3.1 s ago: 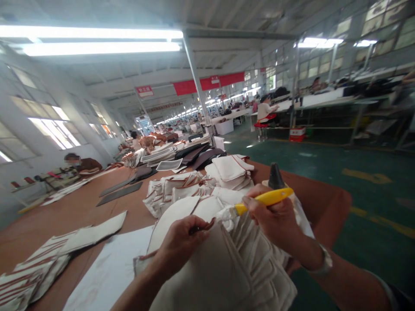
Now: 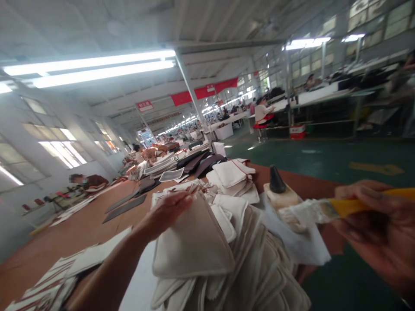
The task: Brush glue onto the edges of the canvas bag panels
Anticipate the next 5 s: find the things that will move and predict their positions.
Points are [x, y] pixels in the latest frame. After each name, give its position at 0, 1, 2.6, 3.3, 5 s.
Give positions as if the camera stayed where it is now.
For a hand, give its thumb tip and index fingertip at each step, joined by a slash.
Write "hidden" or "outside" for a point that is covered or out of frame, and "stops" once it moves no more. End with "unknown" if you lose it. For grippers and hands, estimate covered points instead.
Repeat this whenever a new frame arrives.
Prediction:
yellow-handled glue brush: [350, 207] [276, 222] [370, 214] [249, 221] hidden
cream canvas panel with brown trim: [193, 240] [216, 264] [207, 307] outside hidden
left hand: [193, 197]/[194, 205] [222, 242]/[223, 250] [155, 264]/[163, 256] [221, 244]/[223, 242] outside
right hand: [348, 190]/[352, 196] [266, 217]/[265, 225] [364, 208]/[383, 216] [241, 214]/[245, 220] unknown

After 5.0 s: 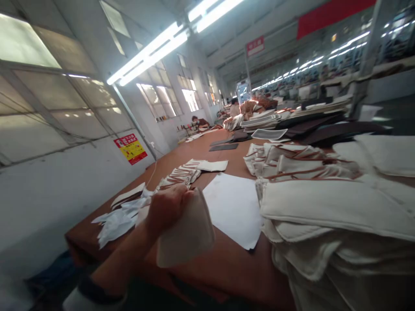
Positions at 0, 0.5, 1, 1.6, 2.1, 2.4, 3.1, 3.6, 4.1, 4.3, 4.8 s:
cream canvas panel with brown trim: [334, 207] [334, 207] [334, 205] [402, 241] [414, 266] outside outside hidden [380, 263] [386, 275] [392, 278]
left hand: [189, 192]/[186, 197] [260, 168]/[260, 166] [348, 180]/[335, 182] [400, 205]/[380, 209] outside outside outside unknown

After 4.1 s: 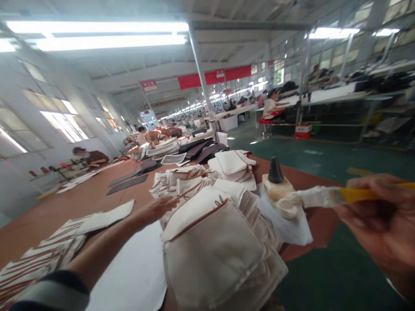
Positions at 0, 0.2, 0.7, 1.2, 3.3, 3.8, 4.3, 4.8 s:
yellow-handled glue brush: [350, 195] [309, 197] [291, 202] [279, 202] hidden hidden hidden [277, 191]
cream canvas panel with brown trim: [213, 251] [216, 257] [222, 254] [237, 251] outside hidden hidden hidden
cream canvas panel with brown trim: [191, 209] [191, 209] [191, 209] [191, 209] [191, 209] [180, 222] [210, 212] [233, 234]
left hand: [189, 201]/[188, 206] [220, 222]/[216, 211] [239, 222]/[236, 218] [246, 221]/[239, 222] outside [193, 192]/[191, 200] [212, 187]/[209, 189] [236, 211]/[234, 212]
right hand: [350, 183]/[349, 192] [307, 187]/[312, 196] [289, 193]/[290, 199] [276, 192]/[277, 198] unknown

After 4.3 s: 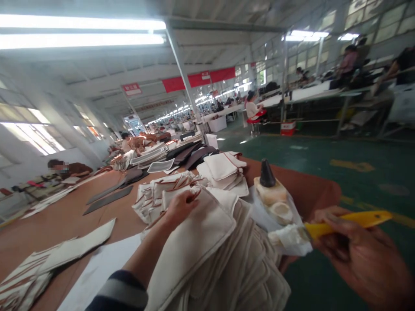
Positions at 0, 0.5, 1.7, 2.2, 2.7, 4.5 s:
yellow-handled glue brush: hidden [272, 210] [291, 251] [313, 231] [334, 211] [270, 238]
cream canvas panel with brown trim: [191, 246] [214, 279] [221, 307] [280, 170] [190, 293] outside
left hand: [199, 202]/[196, 204] [226, 235]/[224, 235] [236, 277]/[239, 271] [199, 110]/[188, 128] [155, 231]/[157, 231] [207, 288]/[210, 281]

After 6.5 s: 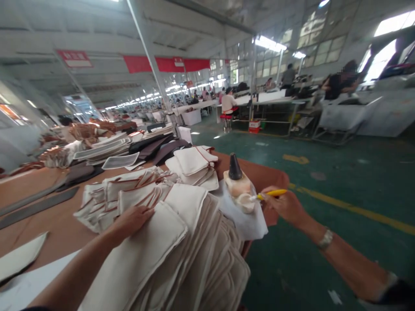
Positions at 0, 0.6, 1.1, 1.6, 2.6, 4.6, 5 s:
yellow-handled glue brush: [267, 195] [264, 217] [280, 200] [250, 236] [272, 256] [318, 209] [274, 210]
cream canvas panel with brown trim: [139, 255] [153, 272] [157, 308] outside outside [155, 281] [172, 267]
left hand: [154, 208]/[151, 216] [167, 219]/[159, 223] [169, 254]/[170, 247] [171, 264]/[174, 251] outside [129, 223]/[131, 214] [185, 221]/[185, 202]
right hand: [261, 193]/[260, 196] [260, 215]/[254, 212] [273, 196]/[271, 200] [241, 227]/[239, 232] [256, 244]/[254, 248] [316, 196]/[319, 206] [269, 199]/[270, 207]

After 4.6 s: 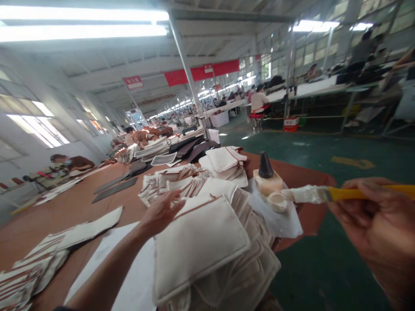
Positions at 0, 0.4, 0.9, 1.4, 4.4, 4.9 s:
yellow-handled glue brush: [347, 194] [304, 198] [258, 194] [277, 190] hidden [324, 194]
cream canvas panel with brown trim: [200, 244] [210, 240] [214, 250] [219, 263] hidden hidden
cream canvas panel with brown trim: [192, 204] [192, 204] [192, 204] [192, 204] [183, 243] hidden
left hand: [183, 199]/[181, 195] [220, 207]/[219, 193] [228, 214]/[224, 217] [227, 227]/[224, 231] [166, 212]/[168, 214] unknown
right hand: [345, 183]/[349, 193] [299, 188]/[300, 196] [255, 185]/[255, 192] [269, 184]/[266, 191] unknown

